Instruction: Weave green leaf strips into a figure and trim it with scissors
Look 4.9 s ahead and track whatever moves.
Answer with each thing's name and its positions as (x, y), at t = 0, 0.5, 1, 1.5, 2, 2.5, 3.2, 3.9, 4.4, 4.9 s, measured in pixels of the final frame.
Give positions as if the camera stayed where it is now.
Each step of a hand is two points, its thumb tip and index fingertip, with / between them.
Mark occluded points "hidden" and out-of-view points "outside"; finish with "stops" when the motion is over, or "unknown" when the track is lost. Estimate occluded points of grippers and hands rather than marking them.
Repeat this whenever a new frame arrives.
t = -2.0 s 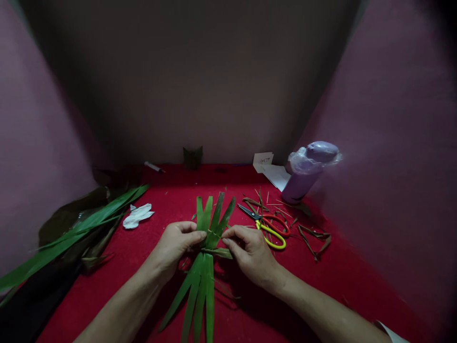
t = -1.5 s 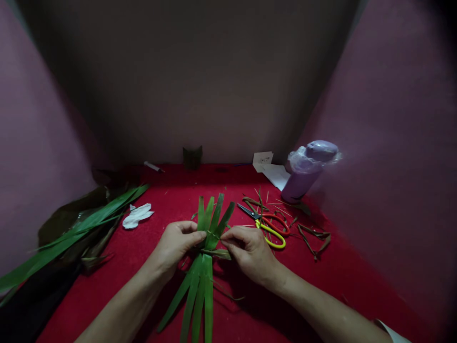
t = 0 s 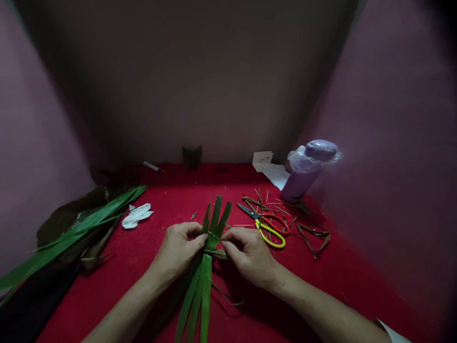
left hand: (209, 235)/(212, 239) (212, 234)/(209, 236) (212, 234)/(207, 234) (212, 235)/(211, 235) (211, 235)/(206, 235) (212, 236)/(210, 235) (214, 238)/(211, 236) (211, 243)/(211, 236) stops

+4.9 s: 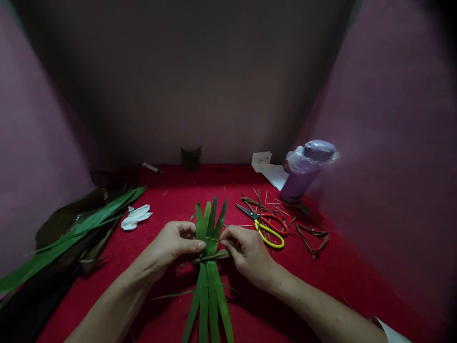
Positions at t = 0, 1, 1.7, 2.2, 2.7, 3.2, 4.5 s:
left hand: (208, 244)/(207, 241) (205, 234)/(201, 240) (206, 235)/(201, 241) (207, 237)/(202, 241) (207, 236)/(202, 241) (208, 237)/(203, 244) (206, 232)/(203, 237)
right hand: (225, 242)/(222, 246) (227, 241)/(219, 246) (226, 240)/(220, 245) (224, 242)/(221, 246) (223, 242)/(221, 247) (220, 241)/(228, 229) (219, 243)/(215, 235)

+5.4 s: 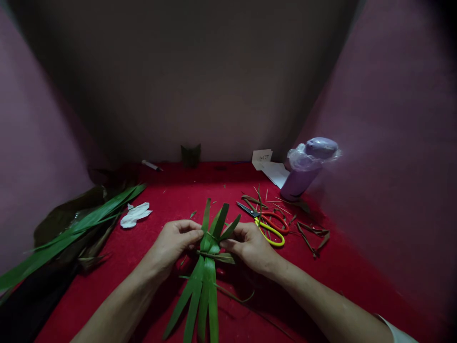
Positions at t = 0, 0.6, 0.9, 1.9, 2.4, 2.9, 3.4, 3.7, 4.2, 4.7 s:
woven green leaf figure: (208, 254) (208, 255) (209, 255) (211, 256) (211, 256) (211, 257) (213, 260) (211, 257) (209, 252) (202, 246)
right hand: (219, 244)/(211, 238) (221, 245)/(212, 239) (221, 244)/(215, 243) (220, 242)/(212, 239) (219, 242)/(218, 232) (223, 243)/(223, 241) (220, 246)/(220, 240) (219, 243)/(219, 232) (219, 237)/(219, 223) (218, 236)/(224, 242)

